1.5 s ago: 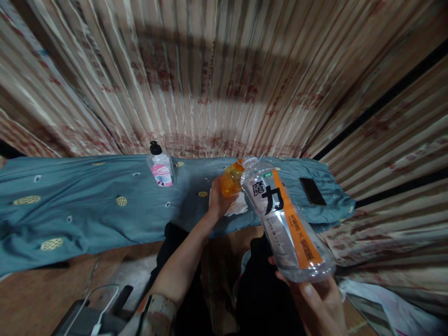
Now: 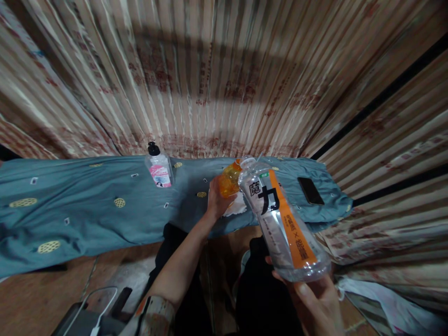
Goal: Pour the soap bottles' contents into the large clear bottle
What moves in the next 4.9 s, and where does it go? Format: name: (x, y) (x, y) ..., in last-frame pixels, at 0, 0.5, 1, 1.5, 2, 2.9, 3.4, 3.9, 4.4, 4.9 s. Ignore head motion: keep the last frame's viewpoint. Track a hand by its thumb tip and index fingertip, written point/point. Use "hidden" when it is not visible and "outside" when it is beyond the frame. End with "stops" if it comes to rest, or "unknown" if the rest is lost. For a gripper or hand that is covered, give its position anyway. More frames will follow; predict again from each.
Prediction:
right hand: (292, 274)/(292, 253) (288, 275)/(291, 253) (295, 281)/(292, 248) (305, 272)/(296, 246) (308, 269)/(301, 243) (301, 272)/(297, 246) (295, 270)/(295, 249) (295, 268)/(291, 246) (296, 273)/(292, 242) (297, 268)/(291, 242)

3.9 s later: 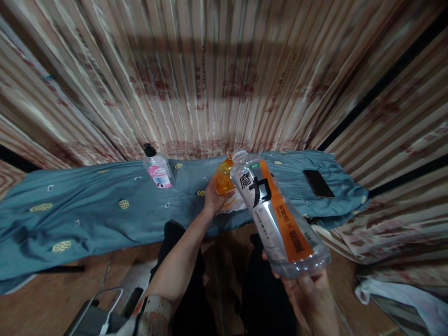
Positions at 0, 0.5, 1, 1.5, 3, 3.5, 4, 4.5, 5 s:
right hand: (292, 261)/(291, 239) (293, 266)/(292, 235) (293, 261)/(290, 235) (300, 258)/(292, 244) (298, 267)/(293, 235) (282, 269)/(289, 237) (283, 268)/(292, 237) (279, 265)/(289, 234) unknown

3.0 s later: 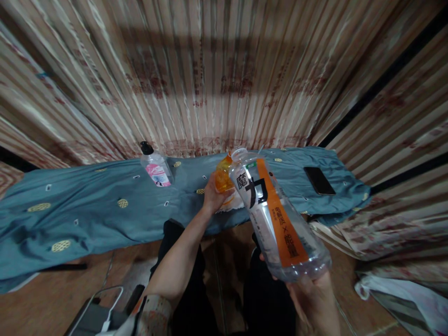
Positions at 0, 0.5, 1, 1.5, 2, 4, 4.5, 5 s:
right hand: (297, 267)/(293, 234) (282, 268)/(289, 236) (282, 267)/(292, 236) (279, 263)/(289, 233) unknown

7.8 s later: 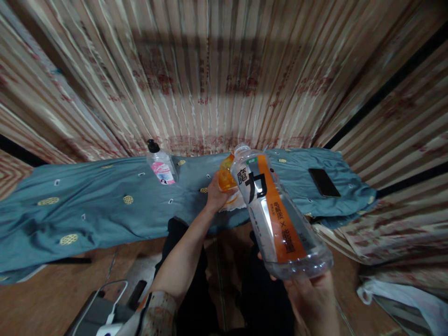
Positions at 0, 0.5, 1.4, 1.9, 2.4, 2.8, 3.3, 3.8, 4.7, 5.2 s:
right hand: (278, 266)/(293, 230) (278, 266)/(292, 229) (277, 264)/(289, 229) (278, 264)/(290, 228) (281, 264)/(291, 229) (280, 263)/(290, 229) (281, 261)/(289, 228) (280, 259)/(292, 226) (282, 258)/(290, 225) (278, 262)/(290, 227)

